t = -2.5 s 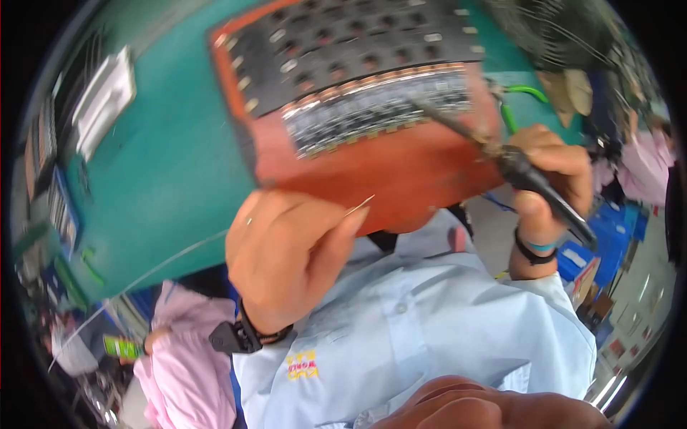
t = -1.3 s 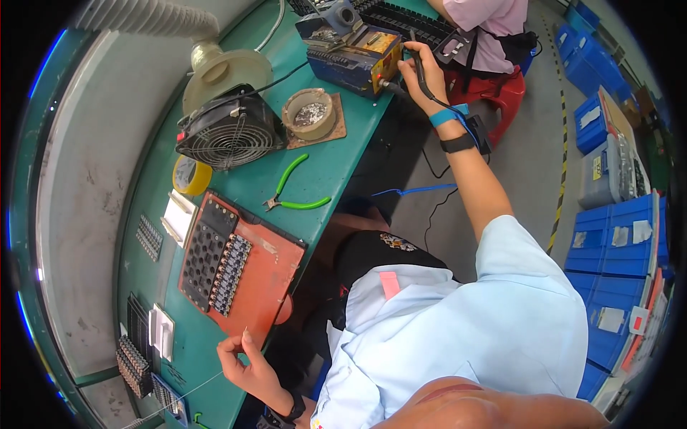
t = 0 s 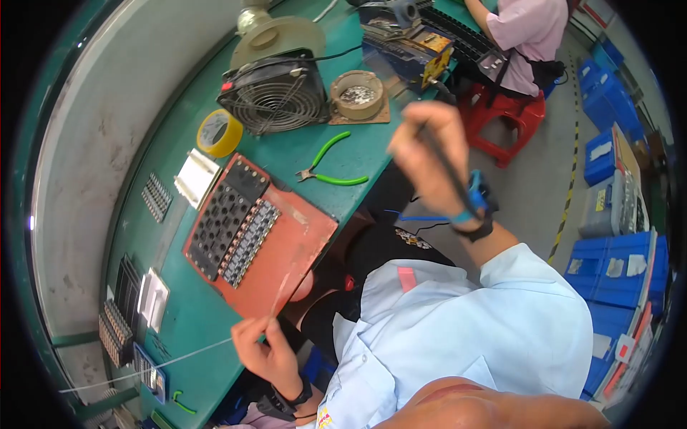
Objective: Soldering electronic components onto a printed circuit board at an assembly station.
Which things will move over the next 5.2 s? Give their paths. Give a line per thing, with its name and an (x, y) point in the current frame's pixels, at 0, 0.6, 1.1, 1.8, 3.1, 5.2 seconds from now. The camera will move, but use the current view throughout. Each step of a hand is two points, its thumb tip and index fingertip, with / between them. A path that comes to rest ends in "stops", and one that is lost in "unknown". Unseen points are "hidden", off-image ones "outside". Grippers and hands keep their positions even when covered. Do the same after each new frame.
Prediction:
black soldering iron: (427, 137) (436, 90) (256, 235) (254, 236) stops
thin silver solder wire: (220, 343) (196, 355) (195, 332) (195, 320) stops
left hand: (268, 320)/(264, 320) (236, 326)/(231, 328) (230, 305)/(222, 306) (234, 297)/(223, 295) (230, 287)/(224, 289) (227, 287)/(223, 290)
right hand: (403, 144)/(410, 113) (452, 112)/(436, 92) (261, 242)/(253, 216) (262, 249)/(252, 221) (262, 250)/(251, 223) (256, 252)/(248, 222)

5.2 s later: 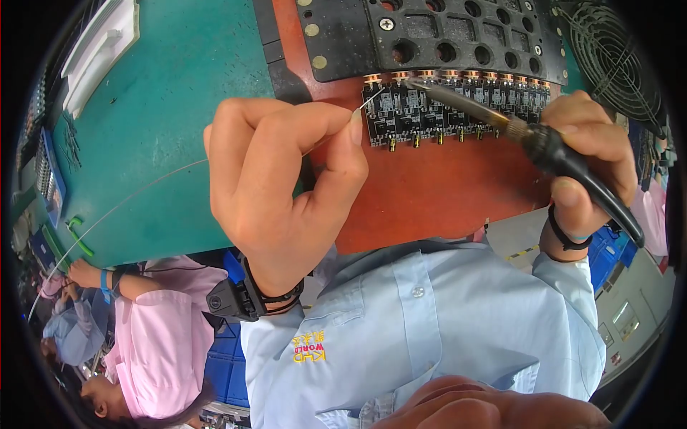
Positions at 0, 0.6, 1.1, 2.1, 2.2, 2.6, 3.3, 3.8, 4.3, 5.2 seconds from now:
black soldering iron: (544, 146) (526, 141) hidden (539, 150) (537, 150) (518, 147) (518, 148) (517, 147) (567, 137) (585, 118)
thin silver solder wire: (195, 163) (186, 162) hidden (185, 180) (184, 182) (190, 177) (202, 177) (193, 181) (160, 192) (142, 192)
circuit board strip with copper caps: (457, 110) (457, 110) (457, 110) (457, 110) (457, 110) (457, 110) (457, 110) (457, 110) (457, 110) (438, 90)
right hand: (556, 203)/(566, 129) (541, 203)/(552, 125) unknown

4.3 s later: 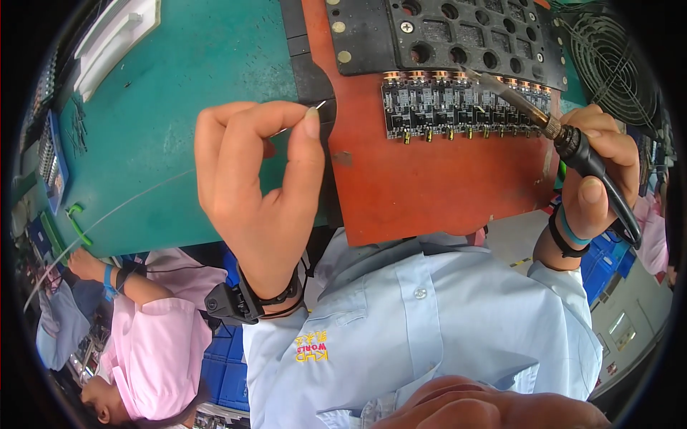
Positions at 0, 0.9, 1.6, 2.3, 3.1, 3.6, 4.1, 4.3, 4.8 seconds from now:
black soldering iron: (571, 144) (586, 128) (581, 142) (580, 142) (575, 137) (573, 132) (571, 134) (565, 128) (551, 155)
thin silver solder wire: (182, 174) (165, 169) (193, 287) stops
circuit board strip with copper caps: (470, 107) (455, 98) (462, 194) (457, 201) (460, 196) (468, 183) (464, 169) (461, 166) (331, 305)
left hand: (308, 125)/(298, 118) (361, 113)/(326, 97) (345, 216)/(353, 236) (354, 224)/(368, 252) (347, 219)/(360, 242) (365, 209)/(353, 220) (367, 197)/(346, 199) (364, 195)/(338, 194) (398, 206)/(426, 191)
right hand: (585, 200)/(591, 135) (584, 153)/(584, 114) (564, 170)/(586, 129) (569, 174)/(588, 132) (562, 167)/(581, 123) (556, 168)/(578, 125) (548, 172)/(572, 124) (542, 170)/(568, 123) (524, 211)/(558, 154)

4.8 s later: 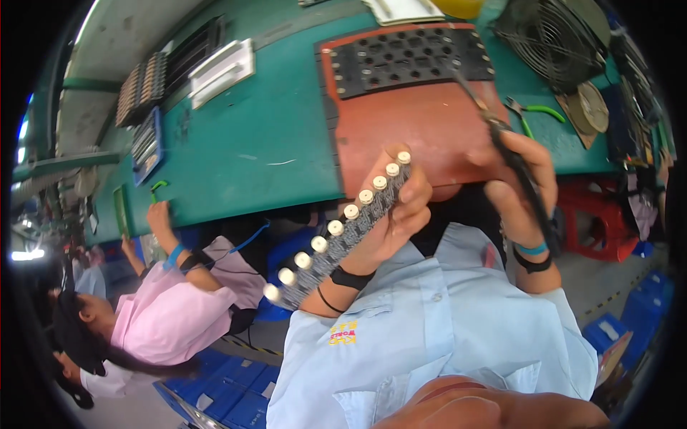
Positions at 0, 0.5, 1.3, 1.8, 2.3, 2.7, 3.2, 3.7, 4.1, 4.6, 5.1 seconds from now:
black soldering iron: (499, 133) (475, 145) (469, 147) (467, 149) (473, 147) (472, 148) (470, 145) (471, 147) stops
circuit board strip with copper caps: (341, 236) (372, 211) (370, 215) (368, 223) (383, 219) (382, 218) (379, 224) (381, 226) (386, 219) (390, 218) (393, 217)
left hand: (385, 166)/(403, 159) (439, 191)/(472, 183) (434, 191)/(471, 190) (426, 182)/(464, 175) (440, 188)/(468, 207) (440, 191)/(467, 211) (439, 185)/(469, 187) (442, 186)/(471, 200) (443, 189)/(471, 207) (445, 188)/(473, 207) (444, 186)/(473, 198)
right hand: (494, 183)/(505, 131) (470, 200)/(476, 140) (467, 201)/(469, 143) (467, 202)/(468, 148) (474, 202)/(473, 143) stops

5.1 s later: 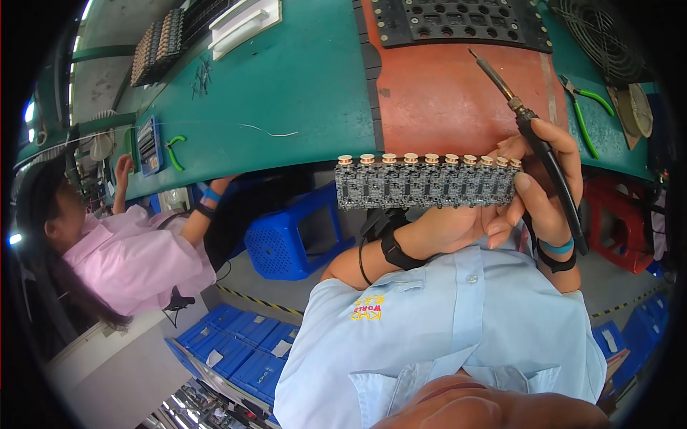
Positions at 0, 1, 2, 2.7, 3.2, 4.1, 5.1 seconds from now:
black soldering iron: (528, 123) (514, 115) (581, 111) (590, 94) (592, 104) (575, 130) (592, 127)
thin silver solder wire: (270, 134) (270, 134) (270, 134) (270, 134) (270, 134) (475, 156) (265, 166)
circuit board strip with copper caps: (429, 183) (428, 173) (492, 150) (501, 131) stops
left hand: (491, 157)/(519, 176) (482, 149)/(512, 174) (458, 234)/(466, 224) (268, 159)/(263, 139) (252, 155)/(252, 146) (471, 213)/(502, 192) (228, 165)/(209, 140)
right hand: (523, 180)/(532, 119) (512, 166)/(518, 112) (574, 149)/(587, 103) (581, 127)/(588, 93) (588, 138)/(594, 104) (554, 187)/(586, 138) (578, 179)/(597, 126)

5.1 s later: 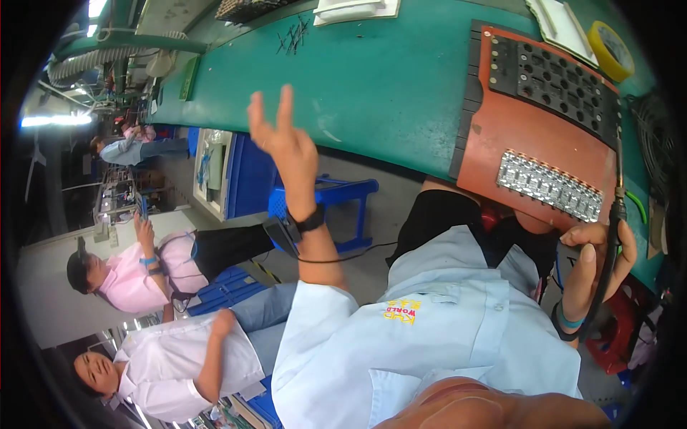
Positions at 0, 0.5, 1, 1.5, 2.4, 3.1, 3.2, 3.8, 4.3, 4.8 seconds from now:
black soldering iron: (618, 211) (612, 221) (574, 207) (602, 221) (577, 222) (575, 220) (574, 220) (580, 224) stops
thin silver solder wire: (328, 135) (448, 108) (532, 255) (393, 131) (414, 132) (415, 131) (415, 131) (416, 130) stops
left hand: (294, 120)/(287, 90) (429, 104)/(445, 84) (508, 240)/(535, 230) (485, 178)/(490, 162) (492, 179)/(498, 164) unknown
right hand: (593, 250)/(623, 212) (586, 256)/(616, 221) (541, 259)/(574, 212) (605, 266)/(623, 210) (574, 249)/(594, 219) (571, 247)/(590, 214) (571, 248)/(590, 215) (577, 252)/(596, 220) (584, 252)/(603, 223) (579, 251)/(598, 223)

